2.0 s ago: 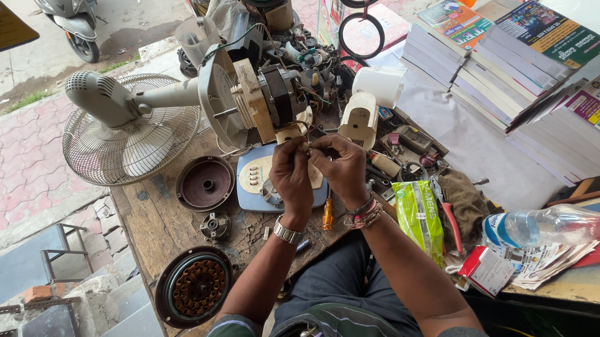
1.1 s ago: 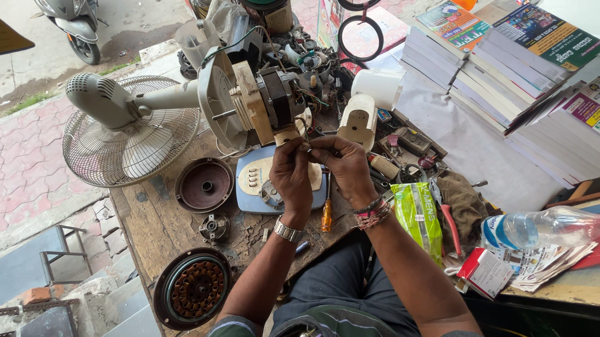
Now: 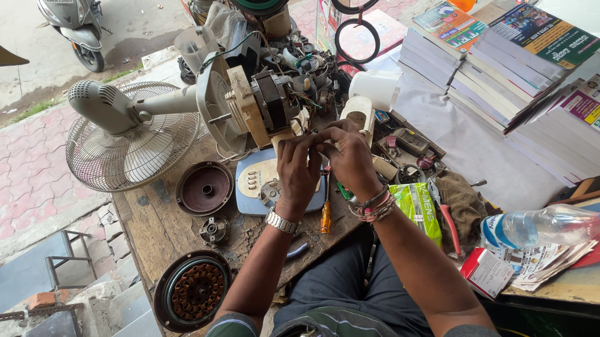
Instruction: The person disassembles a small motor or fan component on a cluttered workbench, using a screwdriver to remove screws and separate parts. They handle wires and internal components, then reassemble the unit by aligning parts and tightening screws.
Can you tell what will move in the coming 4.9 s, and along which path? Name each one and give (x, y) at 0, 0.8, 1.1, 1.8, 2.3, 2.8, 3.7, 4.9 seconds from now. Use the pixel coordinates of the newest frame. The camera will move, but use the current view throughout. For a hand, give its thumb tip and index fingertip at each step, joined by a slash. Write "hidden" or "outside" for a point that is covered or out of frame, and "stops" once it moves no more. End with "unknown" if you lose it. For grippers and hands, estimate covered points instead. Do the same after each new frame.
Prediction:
left hand: (315, 146)/(313, 137) (295, 143)/(295, 133) (295, 143)/(294, 136) (294, 137)/(295, 130) (294, 138)/(294, 130) (292, 131)/(292, 121) (325, 89)/(314, 84) (291, 116)/(281, 72)
right hand: (320, 146)/(319, 137) (352, 124)/(352, 122) (328, 136)/(329, 129) (341, 128)/(323, 123) (300, 149)/(302, 137) (300, 145)/(302, 134) (299, 139)/(303, 131) (303, 126)/(308, 115)

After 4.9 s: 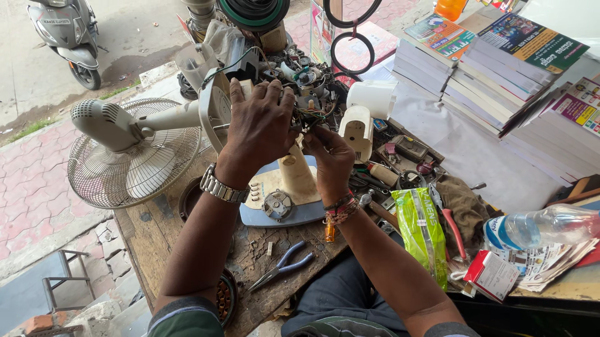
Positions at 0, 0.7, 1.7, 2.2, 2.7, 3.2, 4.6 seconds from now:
orange-handled screwdriver: (330, 226) (330, 226) (330, 226) (330, 226) (330, 226) (342, 210) (410, 123)
left hand: (298, 130)/(288, 88) (295, 137)/(287, 91) (294, 139)/(290, 92) (320, 142)/(296, 103) (316, 140)/(297, 105) (315, 137)/(291, 103) (316, 138)/(292, 105)
right hand: (309, 138)/(313, 127) (306, 140)/(310, 130) (305, 148)/(309, 134) (326, 170)/(318, 135) (327, 195)/(329, 193) (337, 232)/(339, 213) (442, 117)/(459, 106)

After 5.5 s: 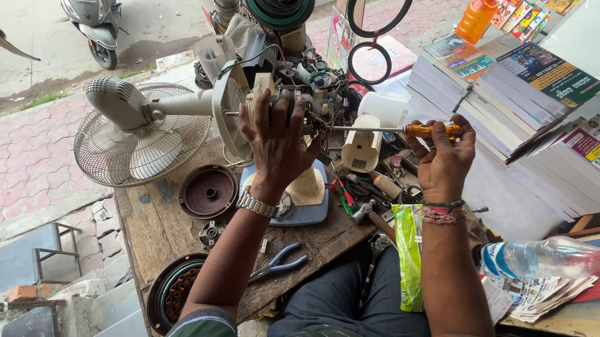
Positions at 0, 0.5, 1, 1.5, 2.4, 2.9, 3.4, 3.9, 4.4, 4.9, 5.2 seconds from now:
orange-handled screwdriver: (409, 130) (411, 131) (408, 130) (409, 131) (406, 136) (410, 133) (409, 138) (408, 137) (409, 141) (404, 147) (404, 150)
right hand: (439, 124)/(454, 117) (442, 126)/(461, 118) (438, 119)/(445, 107) (436, 131)/(449, 111) (437, 129)/(449, 113) (439, 136)/(456, 112) (443, 131)/(452, 112) (433, 142)/(452, 119) (440, 137)/(451, 120) (443, 148)/(436, 147) (444, 140)/(435, 147)

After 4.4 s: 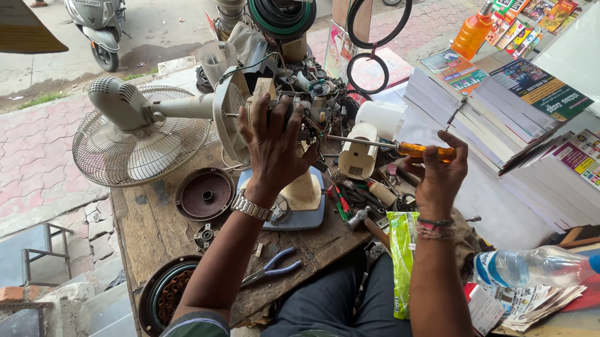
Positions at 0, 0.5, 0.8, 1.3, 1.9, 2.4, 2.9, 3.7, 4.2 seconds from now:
orange-handled screwdriver: (399, 147) (396, 153) (396, 156) (395, 161) (385, 182) (374, 197) (375, 194) (371, 203) (373, 200)
left hand: (317, 144)/(301, 106) (317, 145)/(302, 105) (312, 148)/(299, 110) (312, 123)/(289, 94) (303, 134)/(298, 89) (299, 135)/(296, 92) (299, 140)/(298, 94) (299, 139)/(302, 87) (303, 132)/(305, 85)
right hand: (431, 145)/(442, 130) (434, 157)/(428, 155) (435, 149)/(427, 155) (417, 172)/(414, 161) (391, 196)/(395, 176) (379, 220)/(391, 199) (383, 217)/(394, 202) (382, 214)/(383, 203) (386, 209)/(380, 206)

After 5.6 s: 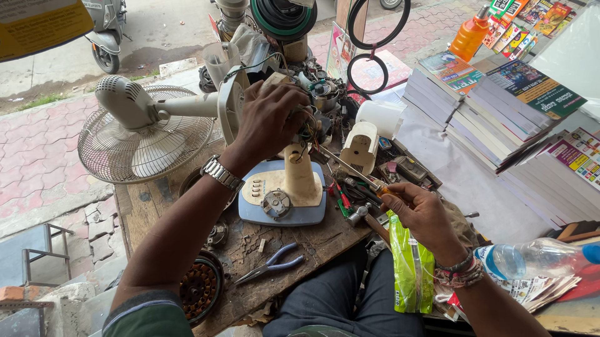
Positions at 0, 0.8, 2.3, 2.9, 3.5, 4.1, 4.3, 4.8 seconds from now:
orange-handled screwdriver: (378, 187) (380, 188) (380, 186) (381, 187) (381, 187) (372, 196) (374, 196) (373, 202)
left hand: (307, 113)/(305, 107) (305, 166)/(289, 152) (322, 190)/(311, 169) (331, 55)/(314, 41) (306, 106)/(297, 98) (319, 119)/(294, 72) (313, 133)/(286, 75) (303, 145)/(294, 73)
right hand: (386, 201)/(382, 192) (386, 200)/(383, 190) (387, 198)/(384, 185) (388, 199)/(385, 186) (386, 202)/(386, 182) (382, 211)/(384, 198) (379, 217)/(386, 193) (375, 224)/(388, 203)

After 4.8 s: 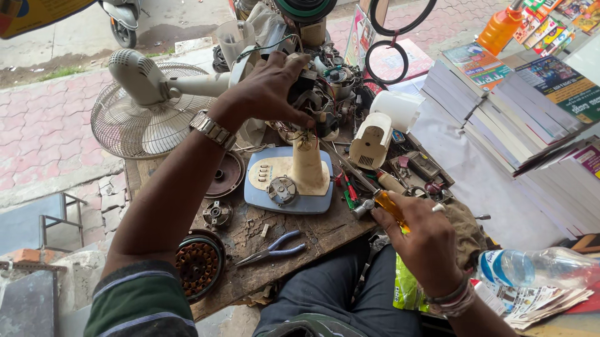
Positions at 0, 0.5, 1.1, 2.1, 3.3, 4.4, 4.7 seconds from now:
table fan with exposed motor and blue base: (303, 101) (302, 101) (301, 97) (294, 101) (252, 73) stops
orange-handled screwdriver: (378, 194) (378, 194) (384, 191) (378, 192) (358, 134) (353, 119) (358, 111)
left hand: (310, 130)/(307, 53) (308, 129)/(307, 53) (307, 128)/(308, 50) (314, 139)/(291, 75) (261, 97)/(240, 49) stops
right hand: (379, 217)/(394, 196) (382, 215)/(396, 196) (388, 210)/(396, 196) (387, 200)/(387, 196) (374, 155)/(387, 147) (365, 136)/(380, 123) (377, 129)/(379, 118)

